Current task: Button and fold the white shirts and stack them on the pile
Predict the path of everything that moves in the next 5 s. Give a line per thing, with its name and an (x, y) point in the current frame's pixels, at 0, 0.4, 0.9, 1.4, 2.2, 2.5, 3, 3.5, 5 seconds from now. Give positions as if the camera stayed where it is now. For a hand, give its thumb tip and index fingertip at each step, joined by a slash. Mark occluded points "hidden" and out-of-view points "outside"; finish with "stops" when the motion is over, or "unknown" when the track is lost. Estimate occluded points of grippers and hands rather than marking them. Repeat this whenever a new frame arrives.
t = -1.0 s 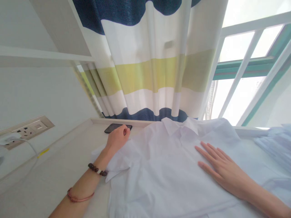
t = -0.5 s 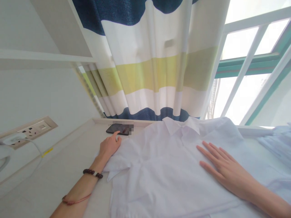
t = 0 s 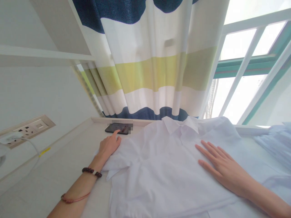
white collared shirt: (176, 173) (176, 173) (180, 172) (187, 175) (204, 168) (205, 165) (204, 166) (202, 166) (196, 174)
left hand: (119, 137)/(118, 131) (123, 136)/(123, 133) (156, 159)/(162, 145) (148, 160)/(154, 146) (218, 115)/(220, 111) (227, 114)/(222, 110) (219, 116)/(214, 114) (218, 114)/(214, 110) (189, 180)/(191, 158)

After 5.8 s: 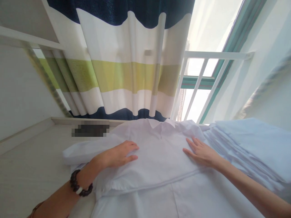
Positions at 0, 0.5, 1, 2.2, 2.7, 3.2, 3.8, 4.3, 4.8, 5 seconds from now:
white collared shirt: (159, 173) (154, 178) (159, 176) (156, 171) (156, 172) (157, 169) (157, 169) (157, 170) (162, 171) (165, 170)
left hand: (137, 155)/(141, 149) (125, 160)/(128, 162) (106, 188)/(120, 172) (82, 145)/(73, 151) (81, 147)/(75, 152) (117, 160)/(111, 162) (118, 152)/(118, 146) (124, 129)/(125, 132) (156, 166)/(159, 148) (155, 167)/(159, 150)
right hand: (184, 150)/(187, 140) (144, 190)/(135, 181) (152, 192)/(148, 192) (177, 154)/(177, 142) (178, 155)/(177, 142) (178, 158)/(177, 145) (179, 157)/(177, 144) (177, 154)/(177, 142) (193, 135)/(181, 138) (184, 151)/(178, 141)

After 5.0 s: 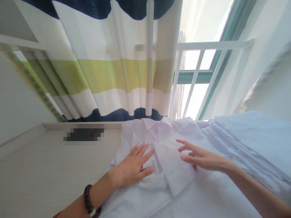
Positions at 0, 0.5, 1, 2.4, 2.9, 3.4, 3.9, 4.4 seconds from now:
white collared shirt: (161, 174) (156, 175) (151, 174) (152, 175) (152, 176) (148, 173) (146, 173) (146, 173)
left hand: (151, 171)/(155, 151) (113, 167)/(123, 157) (110, 161)/(114, 160) (107, 164)/(107, 163) (106, 164)/(112, 155) (103, 166)/(107, 160) (104, 164)/(107, 158) (101, 163)/(108, 151)
right hand: (181, 152)/(175, 141) (205, 170)/(195, 162) (186, 155)/(177, 144) unknown

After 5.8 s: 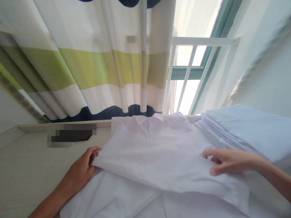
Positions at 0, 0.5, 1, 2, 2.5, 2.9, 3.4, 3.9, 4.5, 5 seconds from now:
white collared shirt: (155, 171) (155, 171) (155, 171) (145, 173) (143, 169) (143, 171) (142, 173) (145, 174) (156, 169) (161, 170)
left hand: (95, 162)/(100, 150) (95, 161)/(100, 151) (96, 162)/(97, 159) (94, 165)/(96, 163) (86, 170)/(85, 170) (87, 166)/(95, 161) (90, 165)/(98, 161) (90, 168)/(100, 162) (182, 191)/(189, 185) outside/(223, 210)

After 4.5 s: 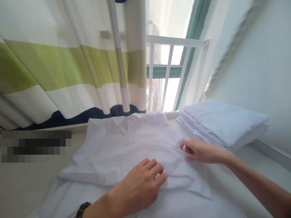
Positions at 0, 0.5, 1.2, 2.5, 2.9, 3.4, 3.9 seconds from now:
white collared shirt: (134, 171) (138, 171) (133, 172) (124, 174) (125, 178) (127, 174) (121, 174)
left hand: (157, 188)/(164, 180) (189, 210)/(189, 198) (114, 183)/(121, 160) (54, 185)/(69, 179) (66, 189)/(64, 188) (53, 185)/(65, 174) (48, 181)/(65, 175)
right hand: (187, 156)/(182, 153) (200, 162)/(204, 166) (170, 184)/(158, 163) (142, 190)/(138, 176) (87, 133)/(95, 129) (90, 125)/(95, 122) (84, 127)/(85, 120)

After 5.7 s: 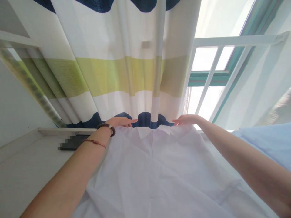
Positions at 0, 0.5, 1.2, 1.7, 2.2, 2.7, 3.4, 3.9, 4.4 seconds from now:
white collared shirt: (157, 179) (157, 174) (161, 182) outside outside outside (166, 207) (165, 202) (167, 202)
right hand: (171, 122)/(175, 127) (164, 125)/(166, 125) (170, 118)/(171, 116) outside outside/(212, 200) (251, 216)/(226, 208) (193, 170)/(188, 152) (194, 156)/(189, 142) (241, 186)/(210, 156)

